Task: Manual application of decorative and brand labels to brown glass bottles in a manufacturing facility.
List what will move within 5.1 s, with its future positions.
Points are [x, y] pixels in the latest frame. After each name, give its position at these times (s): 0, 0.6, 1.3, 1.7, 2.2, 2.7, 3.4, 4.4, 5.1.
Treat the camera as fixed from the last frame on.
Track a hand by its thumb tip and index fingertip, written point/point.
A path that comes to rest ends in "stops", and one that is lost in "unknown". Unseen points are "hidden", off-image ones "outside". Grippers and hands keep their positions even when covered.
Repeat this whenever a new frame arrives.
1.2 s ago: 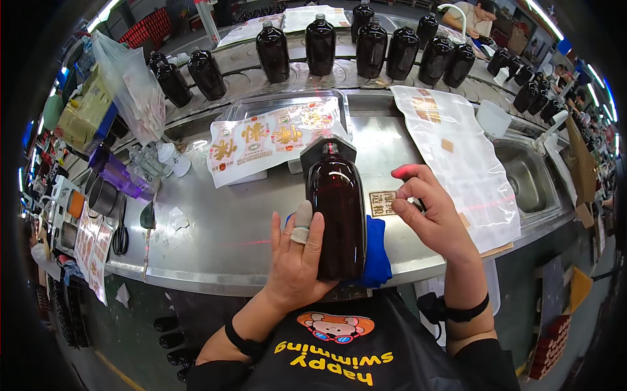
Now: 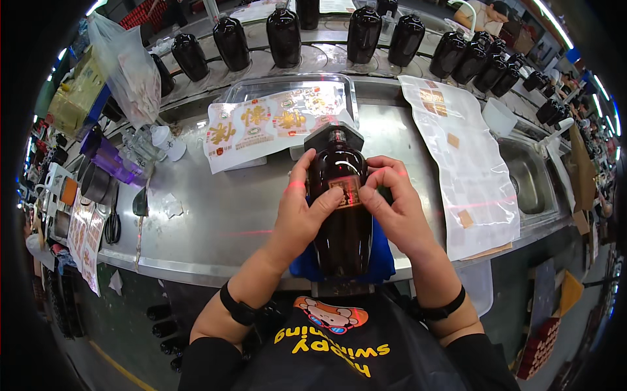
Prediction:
green plastic scraper: hidden [383, 189] [380, 184] [379, 192] [378, 193] [377, 192] [376, 192] [344, 203] [357, 189]
left hand: [341, 191]/[314, 154] [336, 186]/[314, 155] [333, 193]/[309, 156] [334, 192]/[311, 159] [335, 188]/[316, 156] [338, 194]/[314, 159] [335, 191]/[313, 158] [318, 187]/[311, 159] [331, 195]/[314, 161]
right hand: [356, 196]/[366, 192] [357, 189]/[367, 184] [352, 186]/[365, 177] [354, 197]/[367, 185] [350, 196]/[367, 183] [351, 197]/[367, 186] [351, 196]/[368, 185] [349, 189]/[347, 179] [359, 172]/[362, 160]

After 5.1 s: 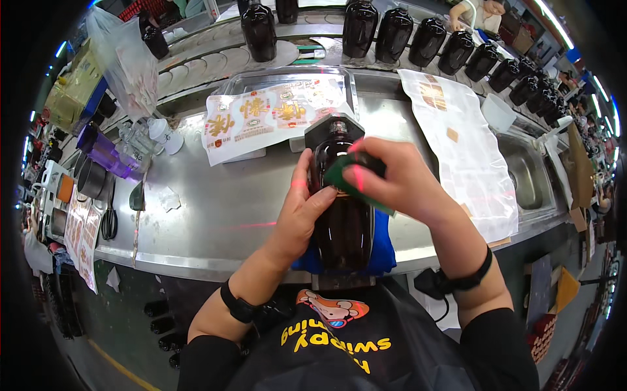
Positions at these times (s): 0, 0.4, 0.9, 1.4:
square gold character label: [342, 180] [344, 181] [350, 185] [357, 188]
green plastic scraper: [357, 181] [370, 172] [395, 181] [419, 190]
left hand: [330, 187]/[312, 153] [334, 213]/[297, 154] [343, 256]/[309, 200] [347, 230]/[356, 173]
right hand: [359, 163]/[361, 151] [364, 158]/[367, 155] [349, 184]/[343, 172] [421, 183]/[421, 173]

